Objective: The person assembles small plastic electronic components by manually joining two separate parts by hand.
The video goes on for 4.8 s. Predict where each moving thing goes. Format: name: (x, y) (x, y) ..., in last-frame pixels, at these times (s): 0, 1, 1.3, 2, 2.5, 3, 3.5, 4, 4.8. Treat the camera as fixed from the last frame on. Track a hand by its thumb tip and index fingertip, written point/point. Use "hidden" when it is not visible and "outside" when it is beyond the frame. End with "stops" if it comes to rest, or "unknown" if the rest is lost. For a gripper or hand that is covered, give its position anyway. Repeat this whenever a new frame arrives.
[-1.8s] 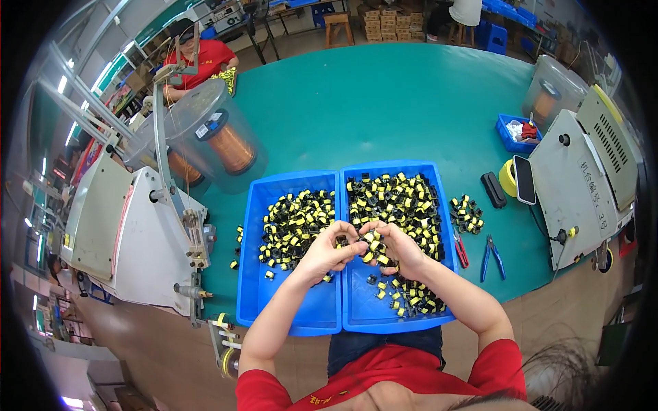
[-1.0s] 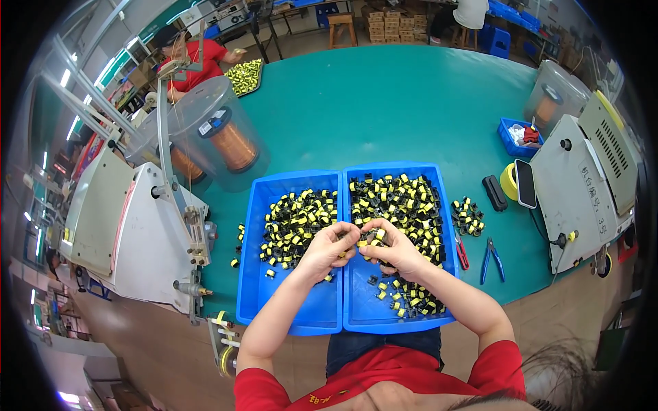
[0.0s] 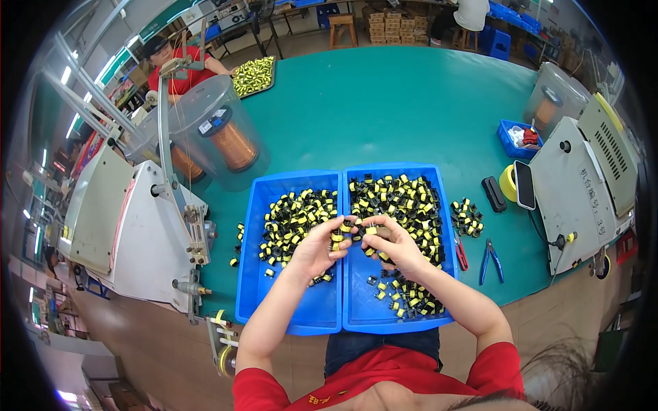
handful of yellow and black bobbins: (355, 234) (335, 222) (334, 224) hidden hidden hidden hidden hidden hidden
handful of yellow and black bobbins: hidden hidden hidden hidden (372, 270) (382, 247) (381, 238) (376, 247) (382, 243)
left hand: (339, 216)/(354, 218) (333, 218)/(335, 207) (332, 221)/(334, 210) (295, 209)/(293, 196) (369, 257)/(371, 235) (358, 238)/(363, 220) (346, 226)/(360, 210) (362, 240)/(359, 224) (361, 232)/(363, 230)
right hand: (367, 237)/(364, 225) (361, 257)/(362, 252) (351, 282)/(357, 269) (367, 302)/(358, 276) (370, 279)/(364, 264) (383, 228)/(365, 232) (392, 213)/(372, 217) (380, 220)/(359, 223) (384, 230)/(369, 224)

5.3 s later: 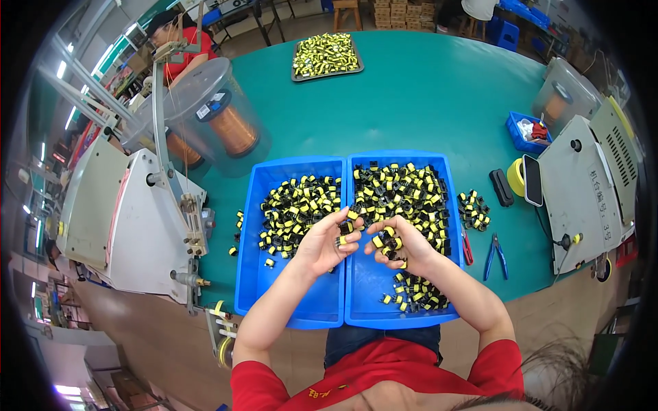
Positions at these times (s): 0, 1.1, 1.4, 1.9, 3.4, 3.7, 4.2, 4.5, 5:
handful of yellow and black bobbins: (382, 240) (369, 222) (363, 228) (361, 233) (371, 217) (373, 218) (373, 219) (362, 231) (350, 226)
left hand: (342, 206)/(353, 214) (363, 227)/(366, 221) (363, 227)/(359, 212) (376, 234)/(367, 222) (356, 218)/(363, 200) (354, 215)/(364, 201) (364, 218)/(371, 210) (359, 216)/(375, 214) (353, 211)/(364, 207)
right hand: (387, 221)/(370, 232) (387, 215)/(374, 214) (373, 238)/(376, 220) (374, 239)/(379, 210) (379, 220)/(377, 210) (374, 226)/(386, 207) (375, 234)/(385, 209) (386, 226)/(393, 204) (385, 223)/(382, 223)

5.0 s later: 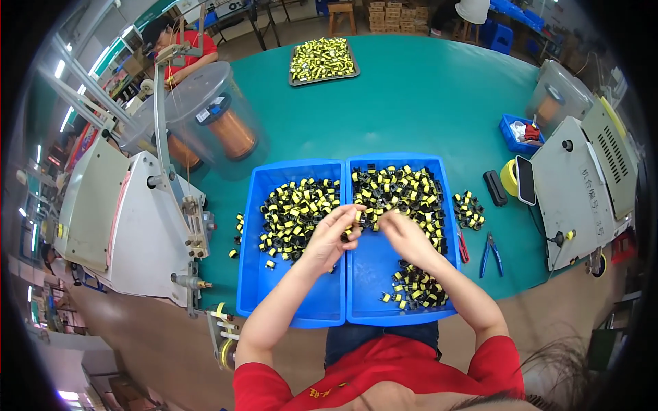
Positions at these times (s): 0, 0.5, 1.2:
handful of yellow and black bobbins: (351, 227) (360, 238) (360, 241)
left hand: (354, 212)/(363, 208) (362, 226)/(372, 227) (360, 225)/(379, 232)
right hand: (384, 224)/(380, 224) (412, 300)/(394, 295) (401, 299)/(374, 277)

